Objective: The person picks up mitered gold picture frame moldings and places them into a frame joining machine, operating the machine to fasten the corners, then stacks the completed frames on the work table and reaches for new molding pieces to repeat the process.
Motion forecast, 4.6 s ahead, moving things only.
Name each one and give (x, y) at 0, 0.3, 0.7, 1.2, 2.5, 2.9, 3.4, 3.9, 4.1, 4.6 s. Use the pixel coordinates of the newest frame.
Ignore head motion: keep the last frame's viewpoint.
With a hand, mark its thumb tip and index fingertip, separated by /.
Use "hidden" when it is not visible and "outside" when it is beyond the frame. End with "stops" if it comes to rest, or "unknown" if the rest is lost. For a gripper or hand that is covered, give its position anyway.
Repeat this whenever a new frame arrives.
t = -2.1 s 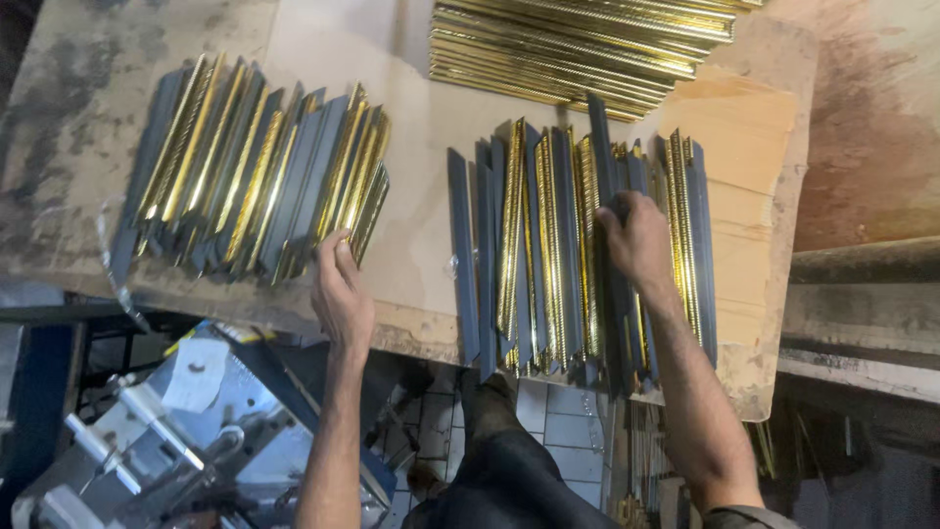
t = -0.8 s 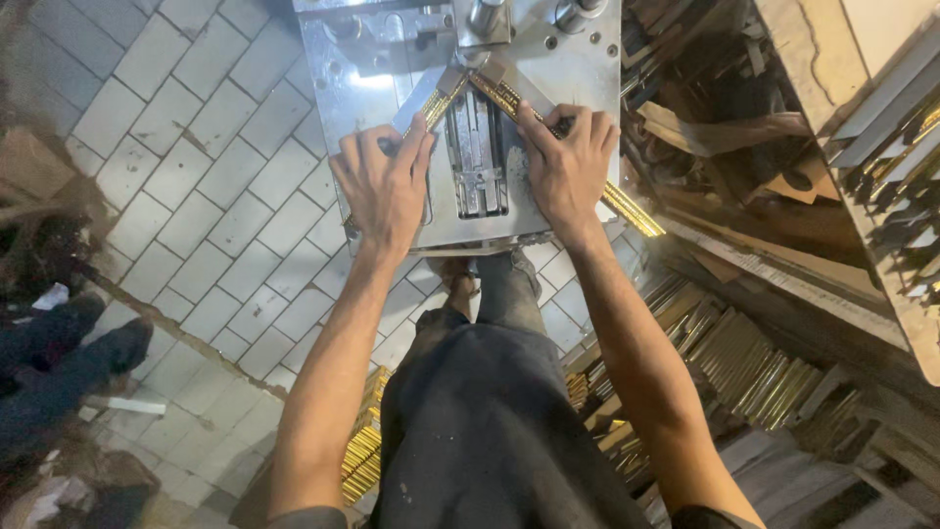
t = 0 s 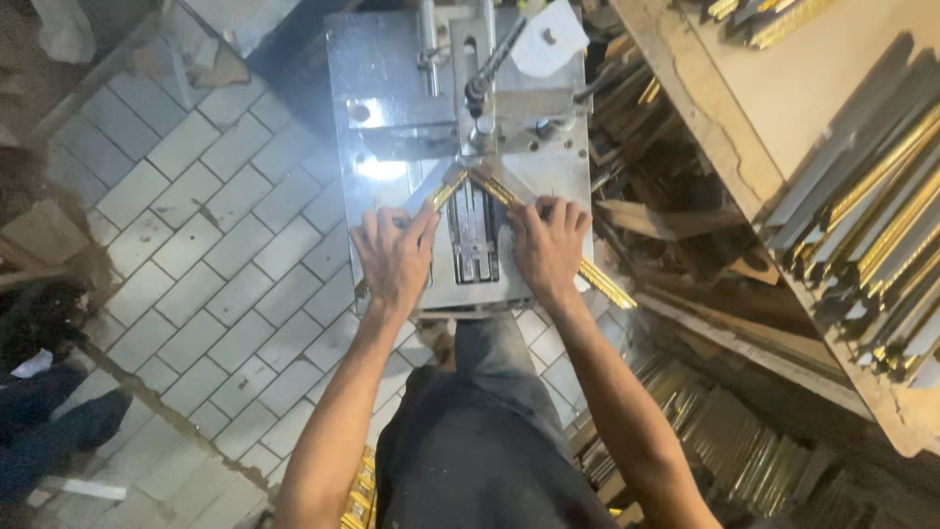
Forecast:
short gold molding: (416, 228) (414, 226) (437, 277) outside hidden hidden hidden hidden hidden hidden
long gold molding: (551, 238) (552, 236) (532, 268) outside hidden hidden hidden hidden hidden hidden
short gold molding: hidden hidden hidden hidden (440, 230) (415, 214) (415, 227) (420, 213) (414, 221) (411, 208)
long gold molding: hidden hidden hidden hidden (633, 316) (568, 261) (552, 238) (557, 227) (564, 233) (556, 216)
left hand: (434, 225)/(432, 207) (434, 221)/(430, 205) (427, 286)/(417, 277) (656, 216)/(674, 189) (442, 271)/(446, 242) (430, 215)/(427, 194) (439, 224)/(434, 203) (442, 208)/(436, 193) (436, 215)/(440, 201) (435, 197)/(428, 187)
right hand: (511, 219)/(516, 208) (510, 219)/(513, 203) (570, 311)/(559, 274) (897, 212)/(923, 193) (584, 290)/(579, 266) (540, 251)/(533, 225) (522, 225)/(518, 201) (521, 209)/(529, 204) (521, 207)/(532, 208) (520, 202)/(529, 174)

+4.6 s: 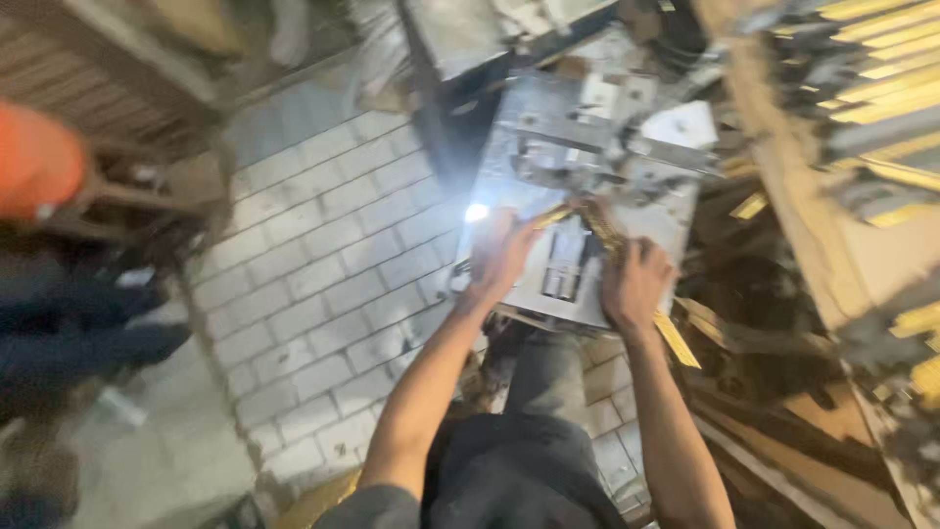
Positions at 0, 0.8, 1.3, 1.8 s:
short gold molding: (514, 238) (485, 330) (464, 395) (387, 394)
long gold molding: (640, 284) (509, 337) (528, 338) (443, 282)
left hand: (538, 235)/(534, 225) (501, 318)/(496, 312) (510, 321)/(501, 316) (431, 296)/(429, 264)
right hand: (610, 263)/(625, 241) outside unknown

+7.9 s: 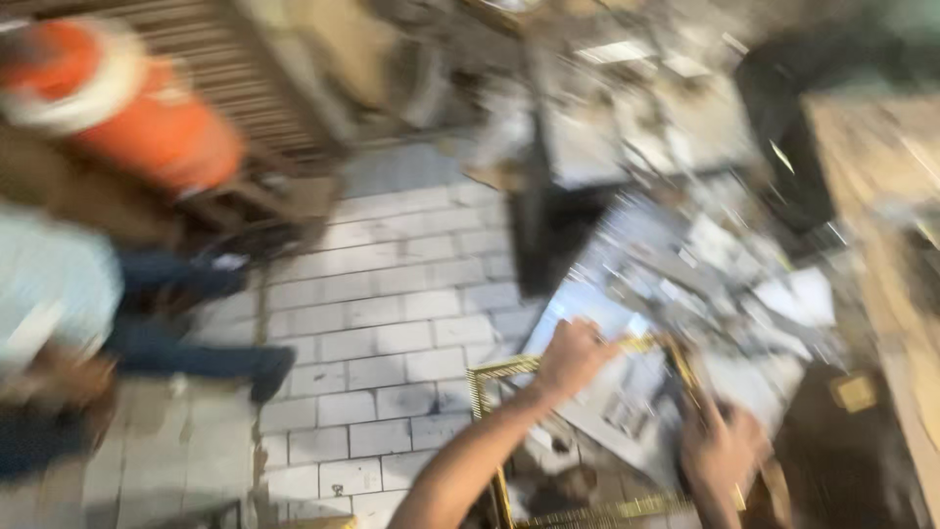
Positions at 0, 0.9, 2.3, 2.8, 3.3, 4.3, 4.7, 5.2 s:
gold picture frame: (602, 441) (586, 441) (585, 436) (583, 433) (583, 440) (544, 431) (553, 456) (588, 447)
left hand: (622, 358)/(627, 350) (611, 368)/(618, 350) (613, 361)/(620, 340) (612, 361)/(620, 346) (611, 366)/(620, 353) (465, 368)/(469, 359) (655, 380)/(649, 369) (590, 396)/(591, 374)
right hand: (696, 411)/(705, 391) (678, 415)/(687, 397) (680, 410)/(688, 390) (677, 404)/(689, 388) (677, 413)/(685, 394) (619, 497)/(634, 500) outside (678, 437)/(688, 417)

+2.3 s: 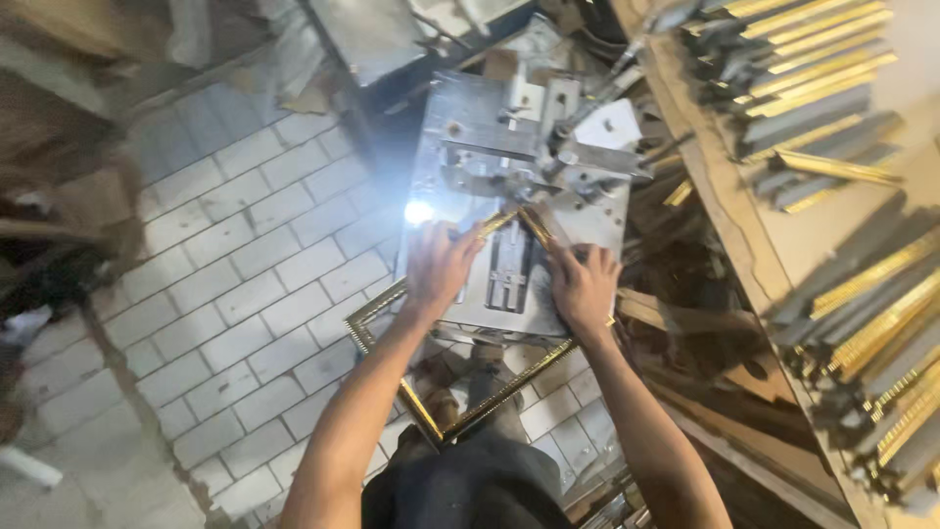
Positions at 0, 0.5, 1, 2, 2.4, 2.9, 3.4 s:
gold picture frame: (482, 323) (478, 322) (480, 328) (440, 337) (459, 354) (486, 332) (486, 341)
left hand: (482, 245)/(481, 222) (481, 244)/(483, 227) (481, 251)/(485, 234) (333, 315)/(336, 303) (523, 247)/(515, 238) (473, 286)/(466, 266) (481, 284)/(470, 265)
right hand: (553, 263)/(554, 243) (548, 259)/(553, 241) (550, 268)/(551, 248) (526, 360)/(539, 356) (535, 399)/(541, 413) (556, 288)/(558, 267) (550, 288)/(554, 265)

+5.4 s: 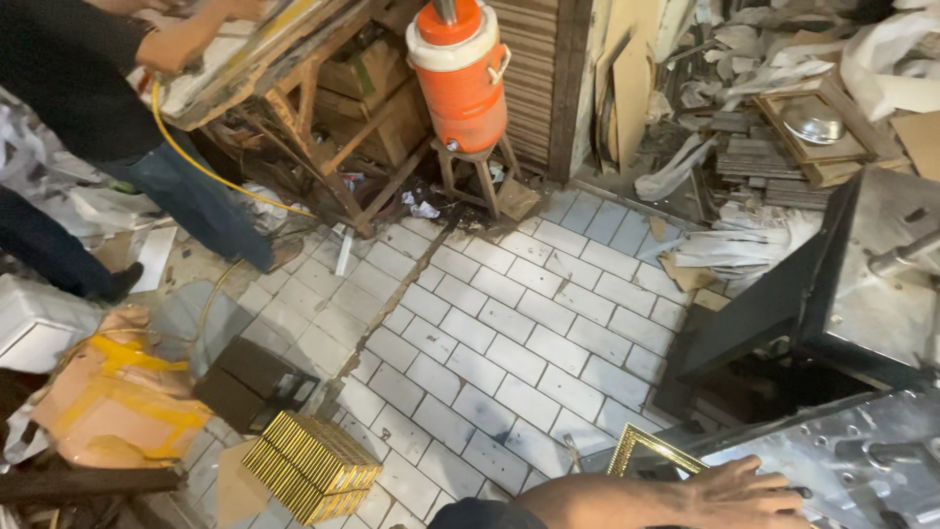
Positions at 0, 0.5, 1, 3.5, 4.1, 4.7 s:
gold picture frame: (668, 500) (713, 527) outside outside outside outside
left hand: outside/(828, 525) outside/(808, 524) outside/(810, 526) unknown

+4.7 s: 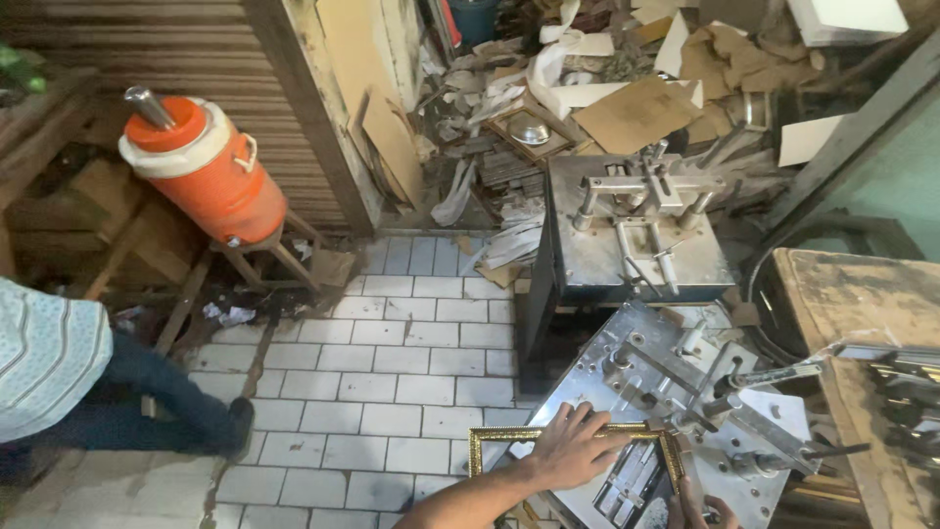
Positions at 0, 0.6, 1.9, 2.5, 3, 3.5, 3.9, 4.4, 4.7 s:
gold picture frame: (576, 492) (585, 517) outside outside outside outside outside outside outside
left hand: (611, 460)/(625, 438) (614, 460)/(630, 439) (610, 472)/(609, 432) (624, 462)/(612, 407) (626, 458)/(622, 407) (517, 483)/(502, 451) outside/(731, 526) outside outside
right hand: (670, 488)/(686, 462) (675, 496)/(687, 478) outside/(679, 511) outside (675, 520)/(690, 524) outside outside outside outside

